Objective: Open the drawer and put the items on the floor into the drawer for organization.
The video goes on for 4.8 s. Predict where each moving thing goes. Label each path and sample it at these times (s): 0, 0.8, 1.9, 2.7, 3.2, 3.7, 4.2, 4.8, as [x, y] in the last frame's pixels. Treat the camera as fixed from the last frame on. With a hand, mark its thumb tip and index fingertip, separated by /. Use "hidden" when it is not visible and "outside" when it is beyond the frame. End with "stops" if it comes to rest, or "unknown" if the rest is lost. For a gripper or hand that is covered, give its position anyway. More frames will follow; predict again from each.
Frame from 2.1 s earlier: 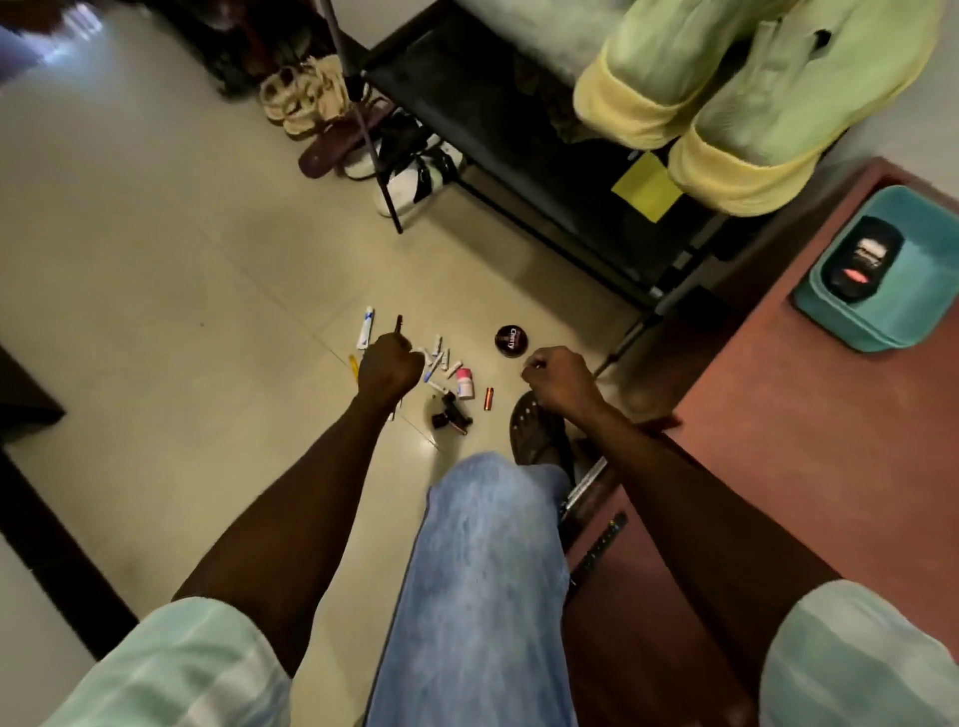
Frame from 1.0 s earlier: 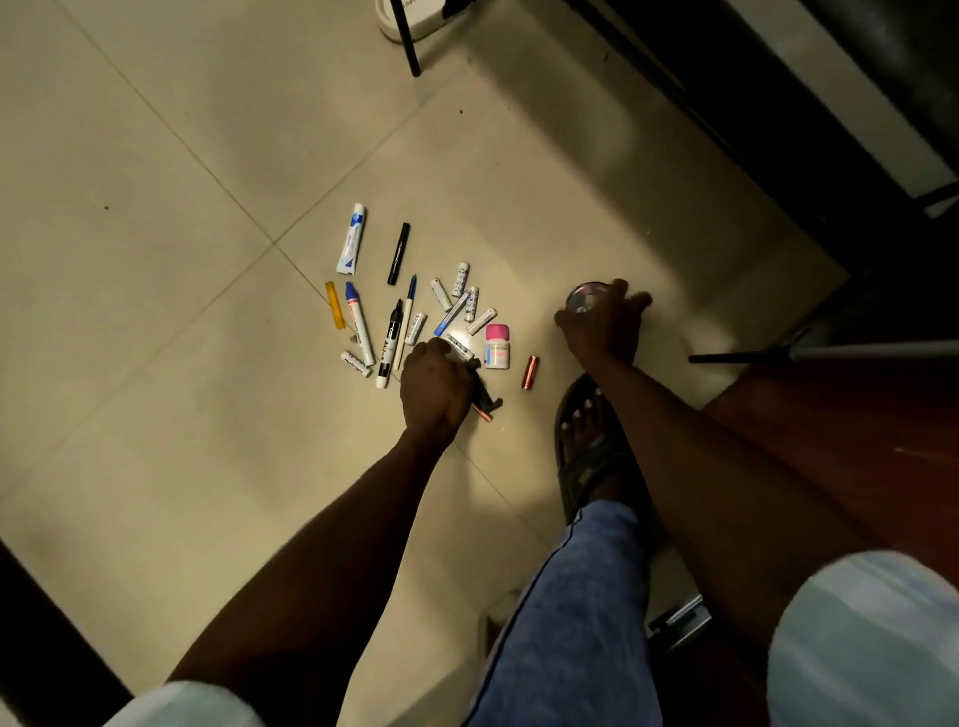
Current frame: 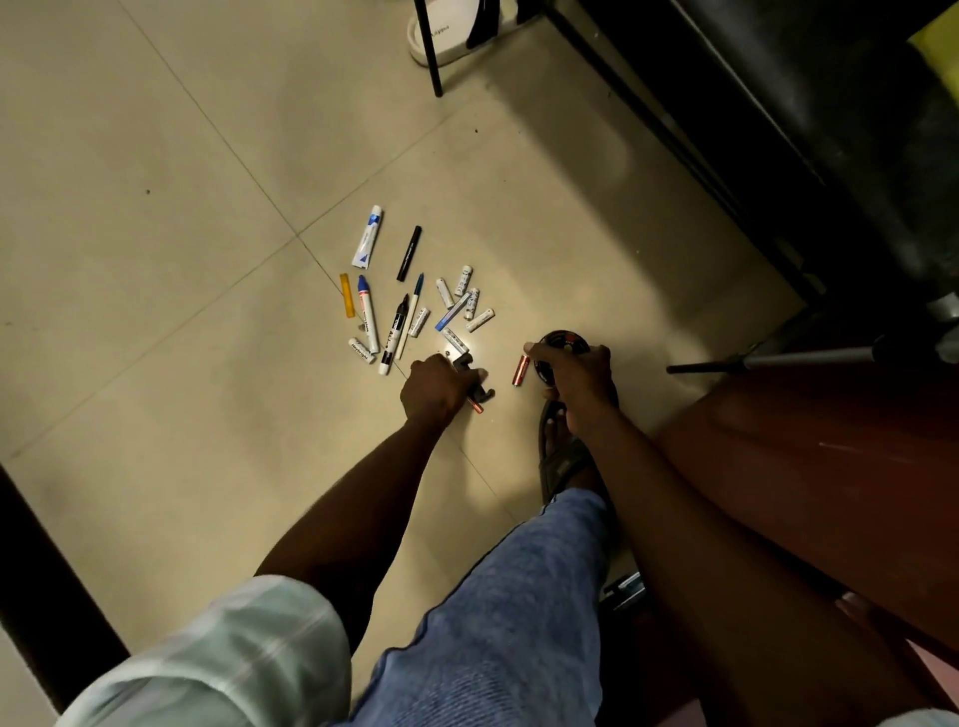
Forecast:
round black Cherry shoe polish tin: [560, 354] [752, 581] outside outside outside stops
small white bottle with pink cap: [447, 330] [382, 359] hidden outside outside outside outside outside
black plastic clamp mount: [475, 384] [482, 349] outside outside outside outside outside outside
left hand: [486, 370]/[459, 382] [458, 337]/[416, 365] outside outside outside outside outside outside
right hand: [528, 344]/[573, 354] [658, 667]/[749, 559] outside outside outside outside outside outside

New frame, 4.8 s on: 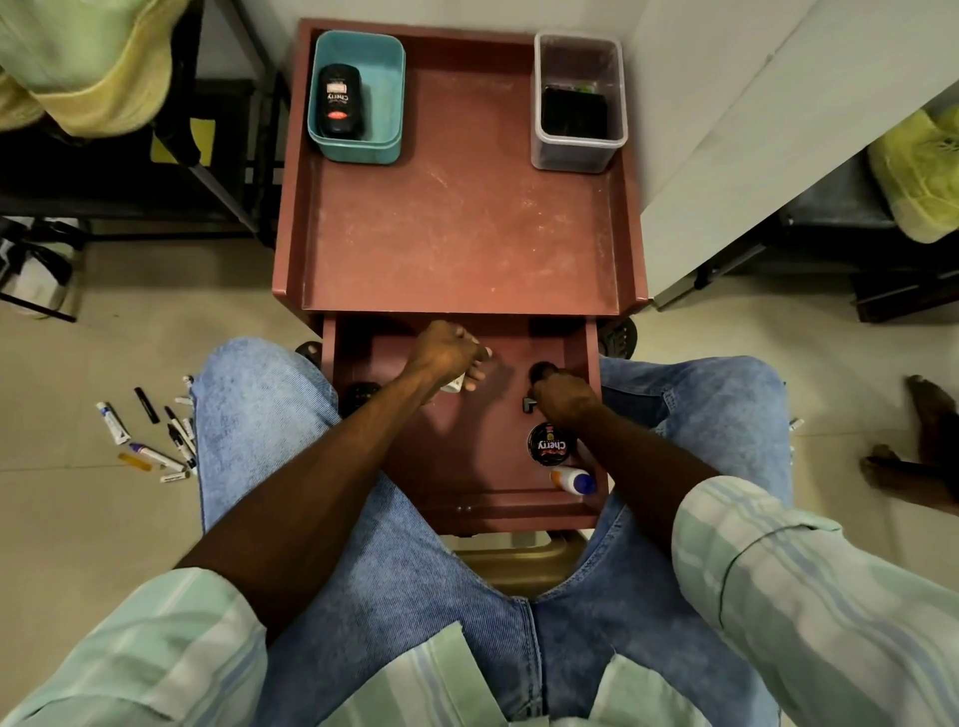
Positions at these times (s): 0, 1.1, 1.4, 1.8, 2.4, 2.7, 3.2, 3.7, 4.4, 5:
small white bottle with pink cap: [454, 381] [485, 406] [511, 460] [525, 470] [544, 484] stops
black plastic clamp mount: [538, 384] [543, 416] stops
white marker with blue cap: [156, 456] [156, 456] [156, 456] [156, 456] [156, 456] [156, 456] [156, 456] [156, 456] [164, 426] [229, 388]
left hand: [481, 357]/[479, 356] [496, 366]/[492, 371] [496, 364]/[477, 367] [499, 367]/[483, 373] [480, 382]/[462, 383] [407, 363]/[409, 363] [38, 390]/[63, 395] [137, 488]/[149, 491] [166, 430]/[170, 437] [187, 451]/[184, 460]
right hand: [551, 401]/[545, 394] [478, 402]/[480, 385] [518, 460]/[505, 432] [544, 487]/[542, 475] [510, 407]/[509, 416] [428, 347]/[421, 356] [162, 336]/[156, 348] [195, 380]/[191, 389] [180, 396]/[182, 400] [210, 385]/[210, 391]

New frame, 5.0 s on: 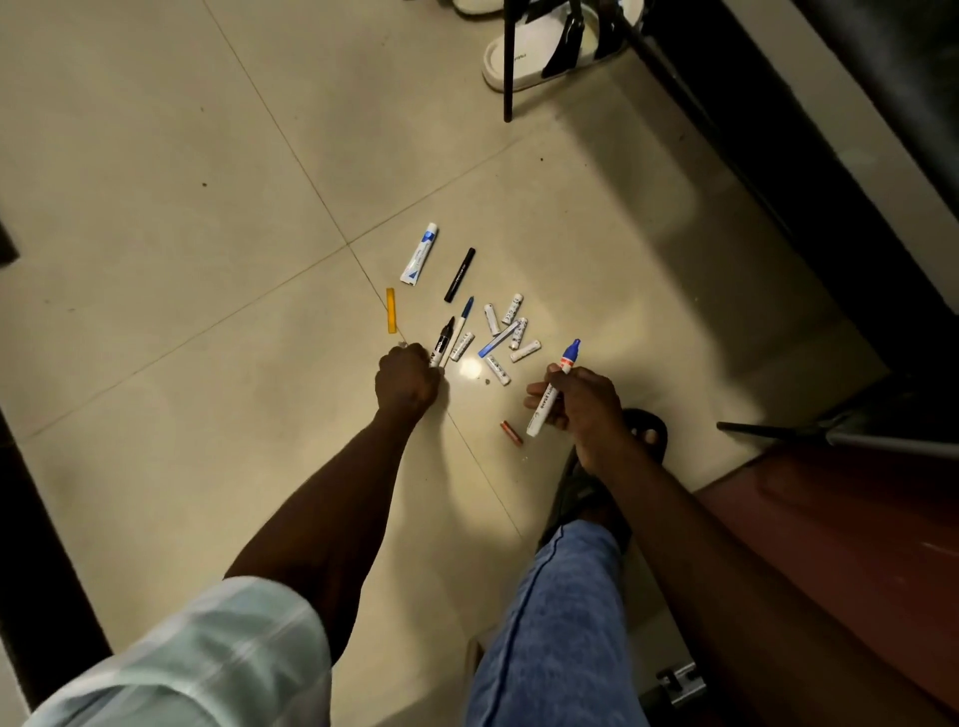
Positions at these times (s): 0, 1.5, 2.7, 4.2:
white marker with blue cap: [553, 388] [576, 390] outside outside
white marker with black cap: [441, 343] [444, 322] hidden outside
thin white pen with blue cap: [457, 330] [467, 324] hidden outside
left hand: [438, 369]/[424, 368] [469, 356]/[439, 350] unknown
right hand: [550, 371]/[541, 376] [575, 373]/[568, 379] unknown

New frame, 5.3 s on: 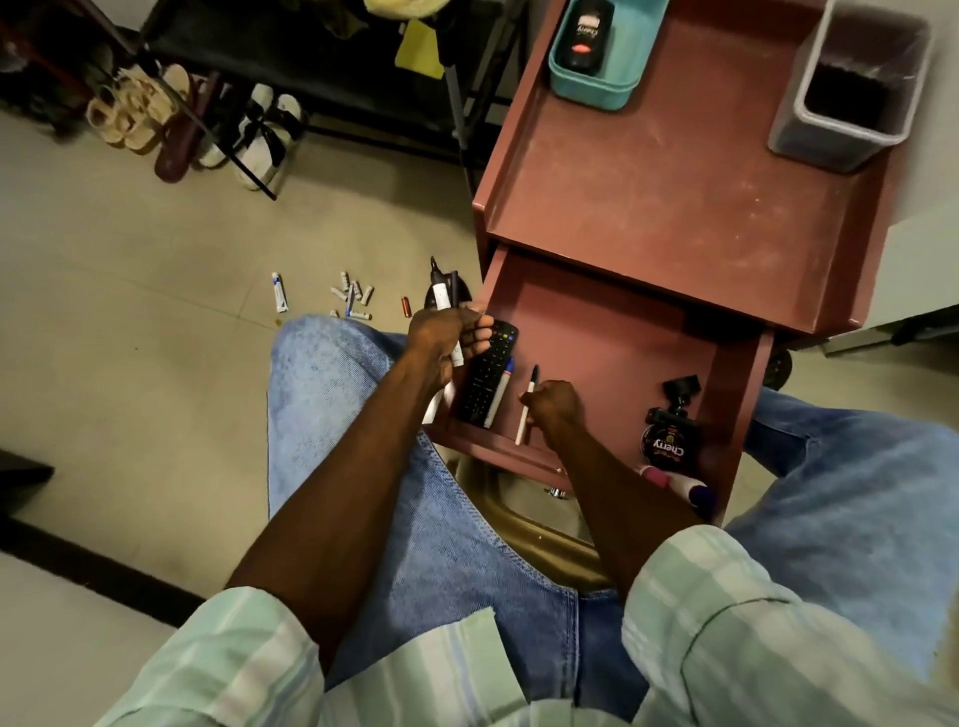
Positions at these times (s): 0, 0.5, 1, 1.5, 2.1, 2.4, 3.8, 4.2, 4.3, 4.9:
white marker with black cap: [445, 309] [450, 308] [474, 332] [501, 342] [549, 378] [534, 400] [512, 399] stops
thin white pen with blue cap: [527, 405] [505, 393] stops
black pen: [454, 289] [461, 290] [497, 343] [525, 338] [478, 300] [469, 274] [548, 367] [537, 384] [534, 389] [519, 411]
left hand: [474, 312]/[484, 310] [476, 313]/[482, 312] [501, 353]/[511, 348] [520, 365]/[527, 364] [489, 322]/[500, 325] [481, 293]/[494, 288] [526, 344]/[512, 343] [502, 298]/[497, 303] stops
right hand: [522, 398]/[521, 398] [496, 418]/[498, 418] [533, 343]/[526, 350] [535, 319]/[540, 337] [552, 362]/[558, 369] [531, 390]/[539, 391] [549, 383]/[545, 385] unknown

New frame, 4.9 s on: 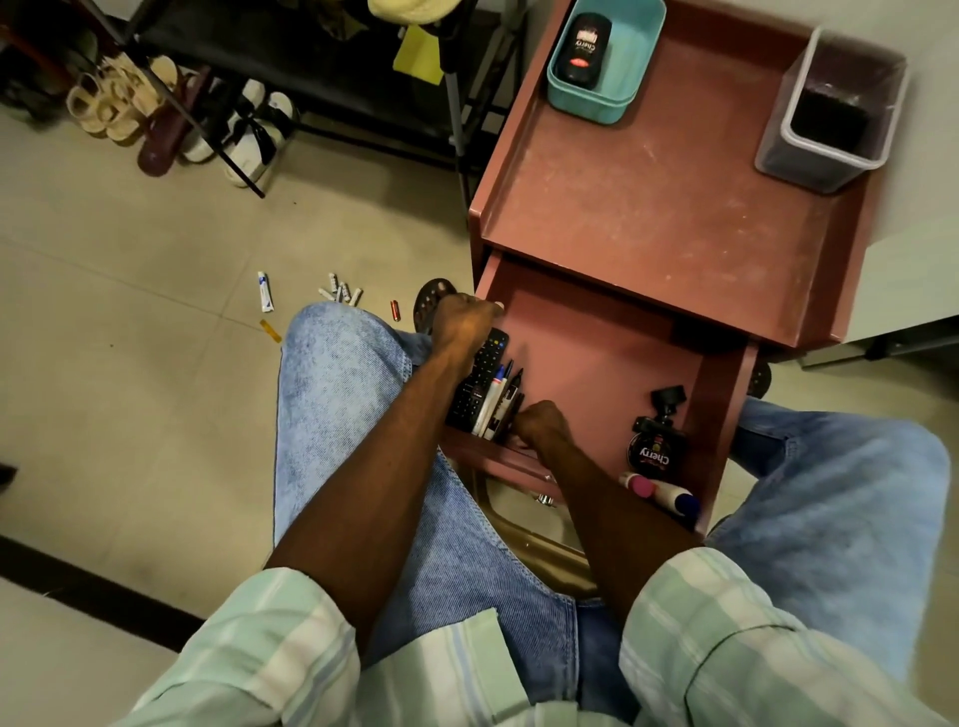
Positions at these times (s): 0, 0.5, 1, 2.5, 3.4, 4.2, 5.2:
small blue and white stick: hidden hidden hidden hidden [294, 279] [330, 293] [368, 287]
left hand: [497, 308]/[494, 311] [494, 340]/[495, 347] [479, 345]/[478, 358] [471, 325]/[472, 328] [234, 303]/[245, 307] [333, 306]/[329, 315] [278, 318]/[269, 337]
right hand: [513, 423]/[513, 425] [541, 418]/[539, 422] [543, 420]/[535, 421] [529, 367]/[515, 361] [362, 252]/[349, 258] [378, 288]/[373, 295] [373, 298]/[376, 295]

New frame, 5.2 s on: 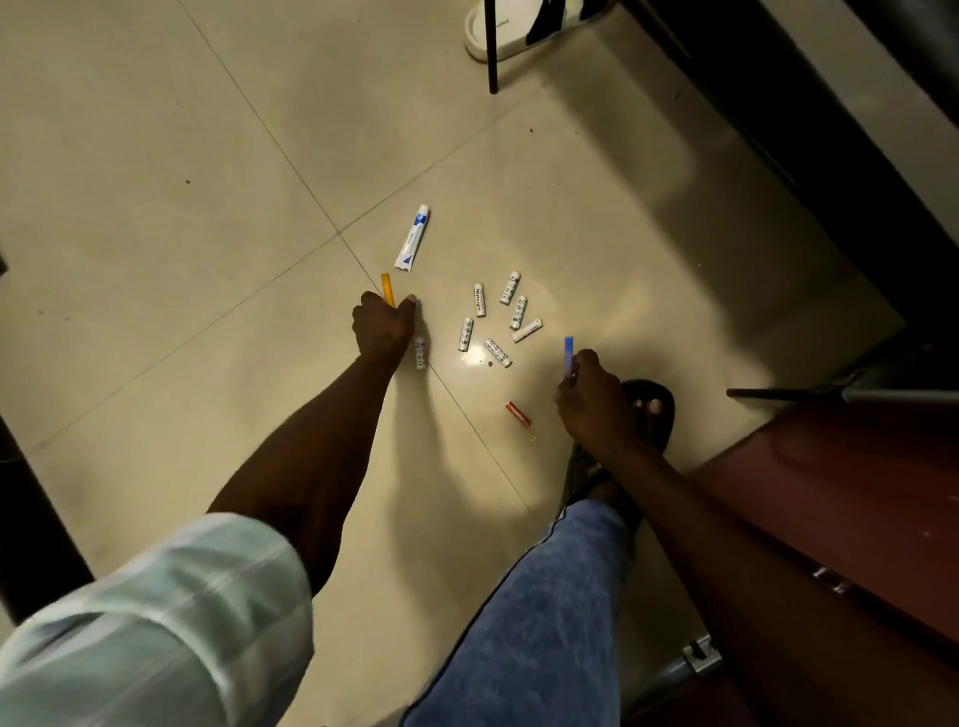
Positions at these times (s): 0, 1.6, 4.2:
small blue and white stick: [569, 358] [777, 474] hidden
small yellow stick: [387, 291] [540, 240] outside
white and blue tube: [412, 238] [563, 227] outside
left hand: [410, 297]/[382, 309] [553, 276]/[569, 293] outside
right hand: [565, 379]/[570, 372] [701, 488]/[722, 515] outside

